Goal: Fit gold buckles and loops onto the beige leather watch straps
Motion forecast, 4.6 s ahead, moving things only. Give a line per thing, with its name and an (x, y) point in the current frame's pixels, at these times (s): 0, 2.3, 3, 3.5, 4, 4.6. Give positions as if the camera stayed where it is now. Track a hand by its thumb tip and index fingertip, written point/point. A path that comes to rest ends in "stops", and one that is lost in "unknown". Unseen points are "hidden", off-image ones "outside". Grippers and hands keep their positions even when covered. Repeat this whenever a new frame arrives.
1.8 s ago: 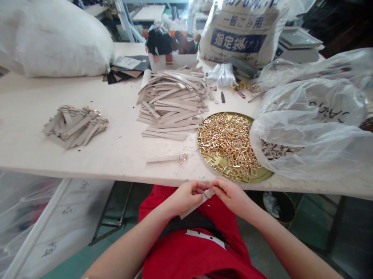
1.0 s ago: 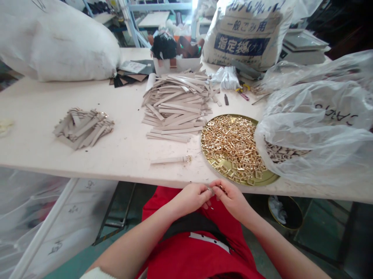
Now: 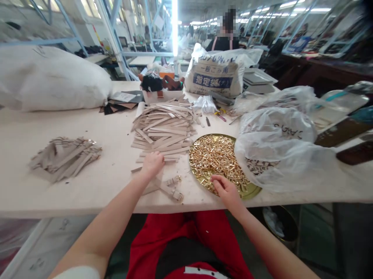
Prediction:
beige leather strap: (153, 165) hidden hidden hidden (221, 201) (210, 230)
clear plastic bag of beige loops: (281, 152) (278, 146) (278, 131) (270, 149) (275, 156) (275, 156)
left hand: (164, 163)/(164, 161) (256, 157)/(258, 159) (233, 134)/(235, 134) (231, 150)/(232, 150) (233, 184)/(234, 178) (213, 213)/(218, 197)
right hand: (215, 182)/(211, 179) (274, 122)/(280, 117) unknown

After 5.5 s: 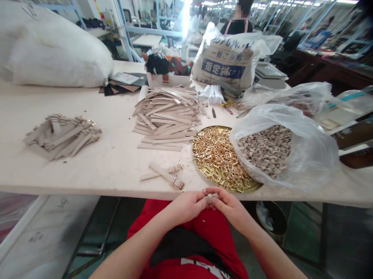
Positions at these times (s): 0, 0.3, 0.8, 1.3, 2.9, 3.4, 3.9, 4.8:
beige leather strap: (207, 201) (205, 201) (193, 200) (199, 187) (199, 186) hidden hidden (207, 203)
small gold buckle: hidden hidden hidden (211, 183) hidden hidden hidden (211, 195)
left hand: (208, 199)/(211, 209) (206, 206)/(206, 189) (203, 193)/(202, 200) (210, 186)/(208, 186) unknown
right hand: (213, 197)/(208, 190) (209, 201)/(206, 196) (218, 163)/(217, 165) (212, 183)/(211, 191) (204, 187)/(206, 192) unknown

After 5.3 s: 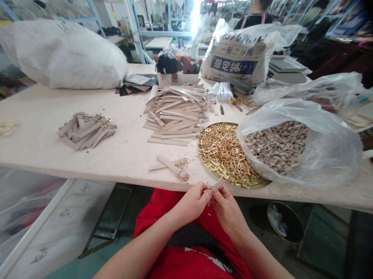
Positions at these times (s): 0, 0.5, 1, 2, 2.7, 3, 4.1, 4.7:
beige leather strap: (209, 192) (206, 193) (206, 194) (200, 207) (201, 196) (202, 196) (210, 204) (209, 202)
small gold buckle: (209, 188) (206, 186) (206, 187) hidden (210, 191) (210, 193) (213, 198) (213, 196)
left hand: (211, 191)/(210, 198) (210, 192)/(208, 194) (210, 192)/(207, 196) (211, 195)/(208, 197) (210, 197)/(209, 200) (208, 198)/(209, 197) (215, 210)/(211, 205) (214, 208)/(210, 202)
right hand: (214, 188)/(214, 188) (211, 192)/(210, 186) (213, 190)/(209, 190) (211, 193)/(209, 191) (221, 188)/(217, 186) (223, 193)/(217, 184) (221, 190)/(219, 181) (220, 188)/(217, 180)

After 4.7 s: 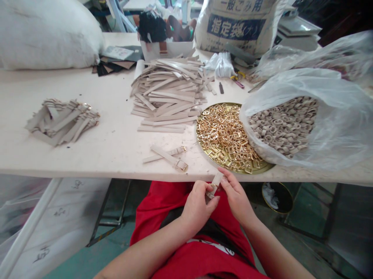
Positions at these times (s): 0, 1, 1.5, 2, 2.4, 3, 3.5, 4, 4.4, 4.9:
beige leather strap: (210, 193) (208, 195) (202, 203) (203, 206) (206, 207) stops
small beige leather loop: (210, 195) (208, 195) (208, 187) (209, 191) stops
left hand: (215, 198)/(211, 193) (214, 197)/(210, 192) (212, 185)/(211, 187) (209, 184)/(214, 187) (204, 183)/(213, 186) stops
right hand: (222, 178)/(218, 169) (217, 187)/(214, 173) (220, 185)/(215, 177) (218, 184)/(213, 182) stops

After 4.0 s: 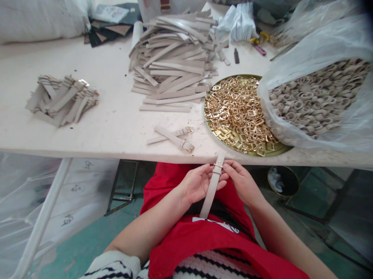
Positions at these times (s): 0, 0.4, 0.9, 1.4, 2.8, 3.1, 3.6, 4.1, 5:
beige leather strap: (212, 188) (212, 188) (212, 188) (213, 188) (210, 173) (212, 178) (210, 192) stops
left hand: (210, 166)/(221, 168) (210, 166)/(221, 167) (210, 166)/(220, 168) (225, 173)/(225, 172) (217, 178)/(214, 168) (222, 182)/(218, 173) (222, 179)/(218, 176) (223, 178)/(218, 176) (225, 175)/(217, 175)
right hand: (225, 165)/(220, 165) (225, 165)/(220, 165) (225, 165)/(220, 165) (224, 167)/(222, 164) (228, 167)/(229, 177) (230, 165)/(232, 177) (225, 164)/(228, 174) stops

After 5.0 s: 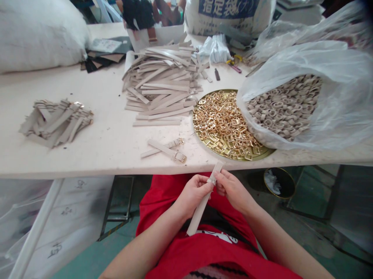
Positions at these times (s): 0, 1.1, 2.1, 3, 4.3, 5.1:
beige leather strap: (204, 200) (207, 199) (207, 200) (209, 198) (205, 203) (206, 190)
small beige leather loop: (212, 182) (212, 183) (231, 172) (231, 166) (225, 171) (216, 178)
left hand: (216, 182)/(209, 183) (218, 185)/(211, 181) (218, 192)/(211, 196) (216, 195)/(212, 195) (216, 193)/(219, 195) (215, 185)/(216, 196)
right hand: (215, 174)/(218, 182) (215, 182)/(211, 179) (236, 163)/(232, 174) (234, 165)/(225, 162) (229, 168)/(222, 169) (218, 178)/(212, 176)

